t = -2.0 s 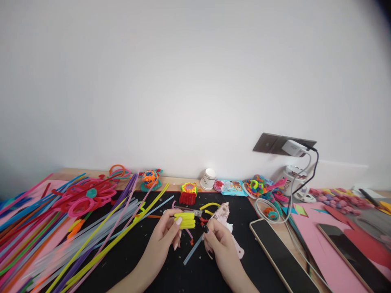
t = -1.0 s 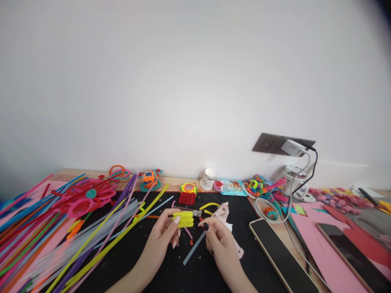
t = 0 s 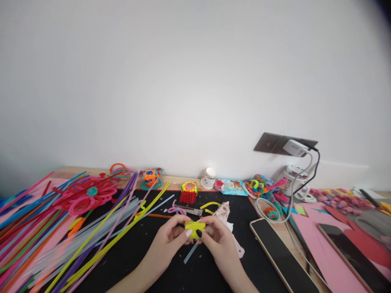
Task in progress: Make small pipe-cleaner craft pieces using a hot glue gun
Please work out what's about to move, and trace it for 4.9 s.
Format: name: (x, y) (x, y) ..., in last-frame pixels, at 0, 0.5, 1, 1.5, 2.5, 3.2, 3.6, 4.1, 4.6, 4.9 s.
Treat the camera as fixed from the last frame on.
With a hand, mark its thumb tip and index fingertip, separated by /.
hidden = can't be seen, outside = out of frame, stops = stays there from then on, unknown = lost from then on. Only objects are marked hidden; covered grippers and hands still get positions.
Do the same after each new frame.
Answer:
folded yellow pipe-cleaner piece: (194, 230) (195, 230) (195, 230) (194, 232) (194, 232) (194, 229) (193, 226) (185, 217) stops
left hand: (192, 230)/(192, 224) (193, 229)/(191, 226) (192, 228)/(192, 224) (193, 228)/(191, 230) (193, 231)/(192, 230) (192, 234)/(193, 225) (189, 227)/(190, 221) (181, 216)/(182, 210) stops
right hand: (198, 232)/(200, 224) (198, 232)/(200, 225) (199, 232)/(201, 224) (198, 231)/(200, 231) (199, 231)/(199, 229) (200, 228)/(199, 220) (199, 233)/(202, 214) (204, 224)/(205, 221) (204, 227)/(198, 225) (201, 230)/(195, 226)

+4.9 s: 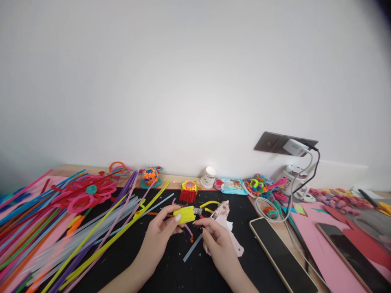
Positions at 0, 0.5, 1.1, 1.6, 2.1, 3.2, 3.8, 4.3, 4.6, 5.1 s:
folded yellow pipe-cleaner piece: (185, 215) (186, 216) (186, 216) (184, 214) (184, 213) (194, 227) (194, 228) (196, 229) (193, 228) (193, 231)
left hand: (181, 214)/(182, 208) (182, 215)/(183, 209) (181, 215)/(183, 209) (179, 212)/(180, 207) (179, 211)/(181, 206) (188, 228)/(189, 219) (189, 229)/(189, 221) (192, 233)/(192, 222) (190, 228)/(191, 222) (191, 236)/(191, 226)
right hand: (201, 229)/(195, 224) (199, 235)/(197, 229) (199, 231)/(199, 227) (198, 232)/(200, 225) (202, 225)/(199, 215) (199, 233)/(201, 219) (201, 230)/(200, 220) (204, 227)/(201, 221) (201, 232)/(200, 216) (200, 235)/(200, 221)

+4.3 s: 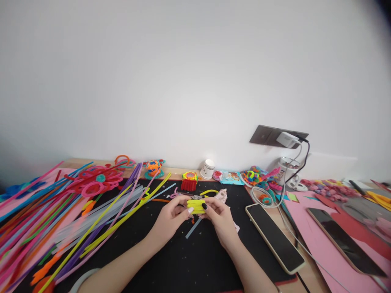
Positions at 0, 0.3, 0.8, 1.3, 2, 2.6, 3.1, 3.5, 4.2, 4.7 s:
left hand: (193, 209)/(193, 201) (192, 205)/(192, 202) (192, 211)/(192, 205) (192, 213)/(192, 210) (193, 212)/(192, 208) (193, 212)/(192, 206) (194, 214)/(197, 201) (194, 213)/(198, 201) (192, 213)/(198, 199) (194, 212)/(196, 196)
right hand: (204, 205)/(201, 201) (201, 209)/(200, 197) (200, 211)/(200, 200) stops

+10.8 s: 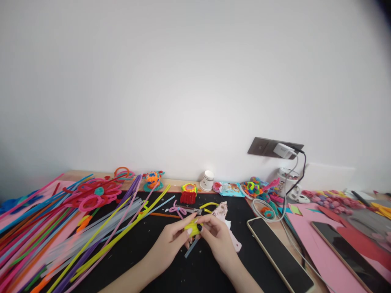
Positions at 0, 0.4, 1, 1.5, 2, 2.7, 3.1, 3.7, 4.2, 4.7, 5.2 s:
left hand: (193, 229)/(198, 214) (193, 228)/(198, 214) (192, 228)/(196, 210) (194, 228)/(199, 216) (191, 226)/(194, 213) (191, 224)/(193, 216) (192, 225)/(194, 221) (191, 223)/(194, 217) (189, 221)/(193, 216) (191, 223)/(194, 219) (192, 224)/(195, 224)
right hand: (198, 227)/(197, 224) (198, 227)/(197, 224) (198, 226)/(199, 216) (198, 225)/(197, 221) (198, 225)/(198, 218) (198, 225)/(198, 215) (197, 226)/(197, 217) (198, 225)/(198, 216) (198, 226)/(197, 216) (197, 226)/(197, 218) (196, 226)/(196, 219)

